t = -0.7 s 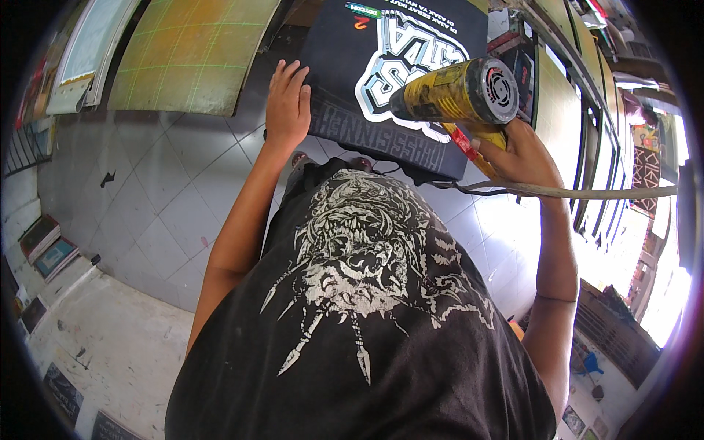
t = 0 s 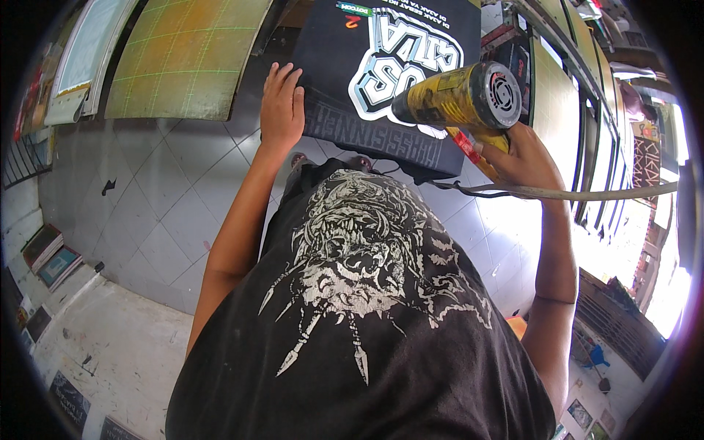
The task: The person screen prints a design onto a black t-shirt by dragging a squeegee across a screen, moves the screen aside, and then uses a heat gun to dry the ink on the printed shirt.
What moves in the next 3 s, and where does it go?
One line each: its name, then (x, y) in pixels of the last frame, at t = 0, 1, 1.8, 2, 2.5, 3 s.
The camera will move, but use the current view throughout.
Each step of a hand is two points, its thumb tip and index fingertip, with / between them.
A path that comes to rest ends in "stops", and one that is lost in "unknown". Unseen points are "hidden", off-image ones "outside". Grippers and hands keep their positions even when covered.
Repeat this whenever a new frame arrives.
yellow and black heat gun: (464, 98) (480, 109) (488, 111) (493, 114) (498, 122) (508, 127)
right hand: (478, 144)/(480, 121) (494, 152)/(494, 130) (500, 157)/(502, 135) (502, 160)/(504, 138) (508, 166)/(511, 146) (516, 171)/(517, 151)

